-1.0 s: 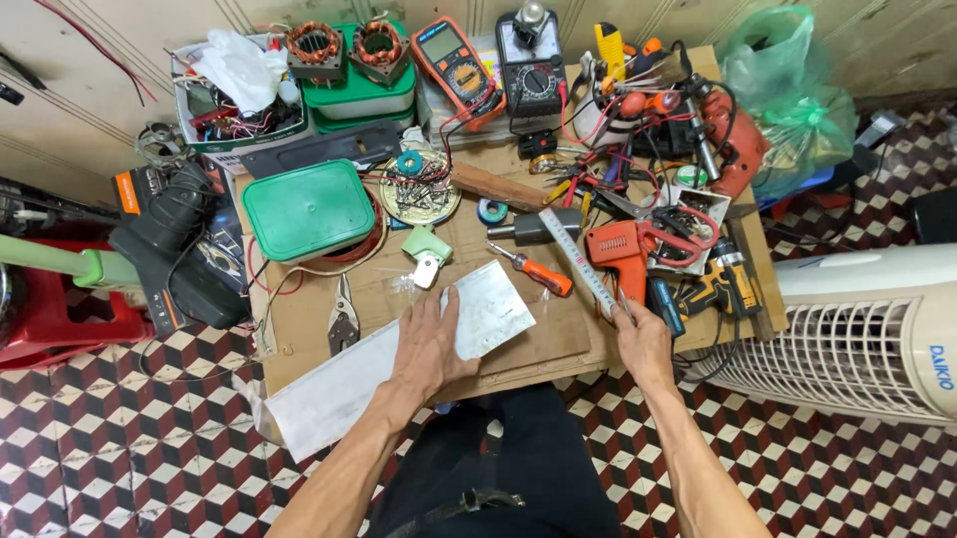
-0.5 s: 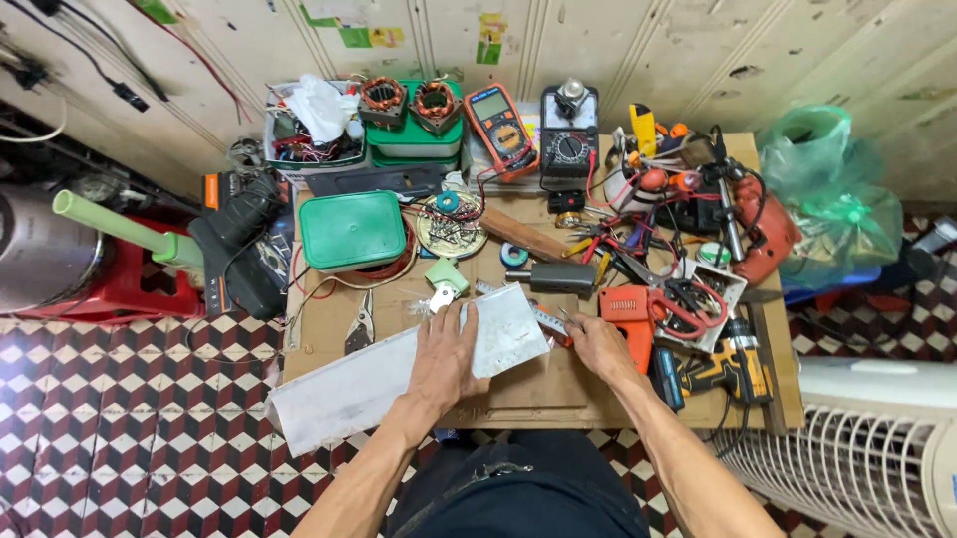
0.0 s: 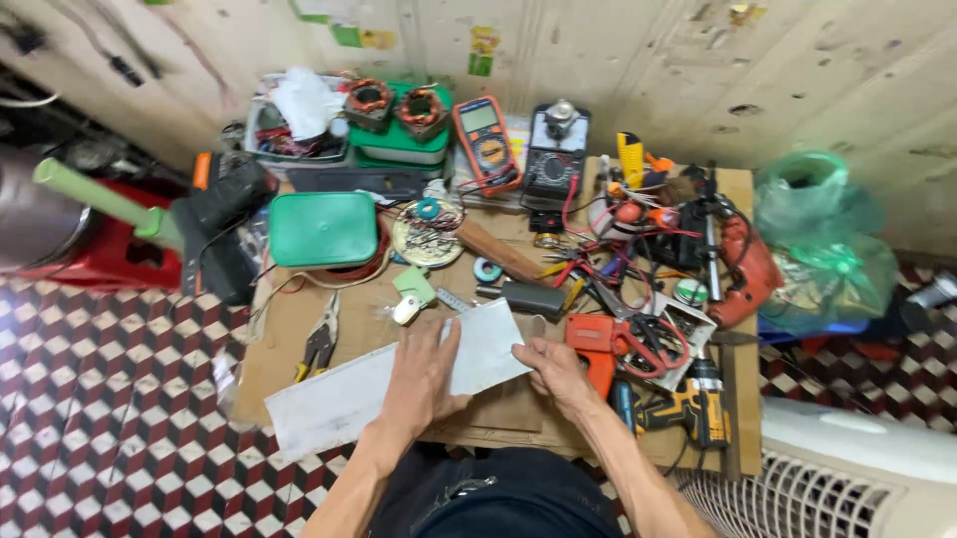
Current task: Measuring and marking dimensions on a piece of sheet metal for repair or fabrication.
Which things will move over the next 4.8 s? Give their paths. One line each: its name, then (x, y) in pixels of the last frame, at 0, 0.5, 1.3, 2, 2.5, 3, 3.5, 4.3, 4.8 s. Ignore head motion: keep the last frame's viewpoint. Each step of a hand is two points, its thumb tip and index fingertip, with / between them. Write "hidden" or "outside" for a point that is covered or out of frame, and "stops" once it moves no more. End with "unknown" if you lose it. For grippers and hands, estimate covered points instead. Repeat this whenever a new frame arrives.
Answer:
long sheet metal strip: (396, 380) (373, 349) (345, 373) (307, 380) (215, 500) (104, 506) outside (235, 425) (308, 421)
yellow-handled tin snips: (321, 338) (321, 338) (321, 338) (321, 338) (321, 338) (321, 338) (317, 342) (451, 344) (418, 350)
large red-handled scissors: (639, 333) (639, 333) (639, 333) (635, 316) (634, 312) (641, 316) stops
left hand: (466, 400)/(449, 320) (426, 361)/(435, 353) (393, 376)/(397, 364) (389, 377)/(395, 367) (263, 451)/(267, 439) (172, 449)/(180, 436) (102, 413)/(133, 405) (286, 400)/(303, 389) (343, 398)/(391, 397)
right hand: (514, 348)/(513, 354) (524, 346)/(513, 349) (685, 420)/(676, 415) (637, 334)/(659, 323) (620, 346)/(640, 321) (347, 413)/(359, 415) (274, 377)/(326, 363) (431, 387)/(439, 388) (401, 403)/(405, 397)

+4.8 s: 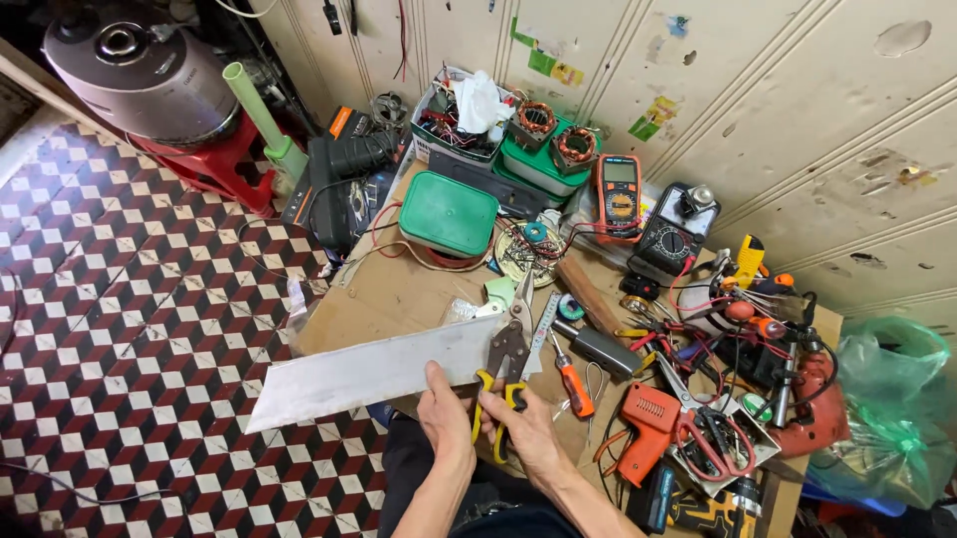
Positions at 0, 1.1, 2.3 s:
long sheet metal strip: (386, 372) (478, 327) (478, 327)
yellow-handled tin snips: (508, 356) (507, 345) (527, 347)
left hand: (427, 367)/(461, 386) (481, 326)/(505, 326) (525, 381)/(526, 345)
right hand: (488, 397)/(487, 393) (508, 425)/(552, 352) (546, 372)/(547, 392)

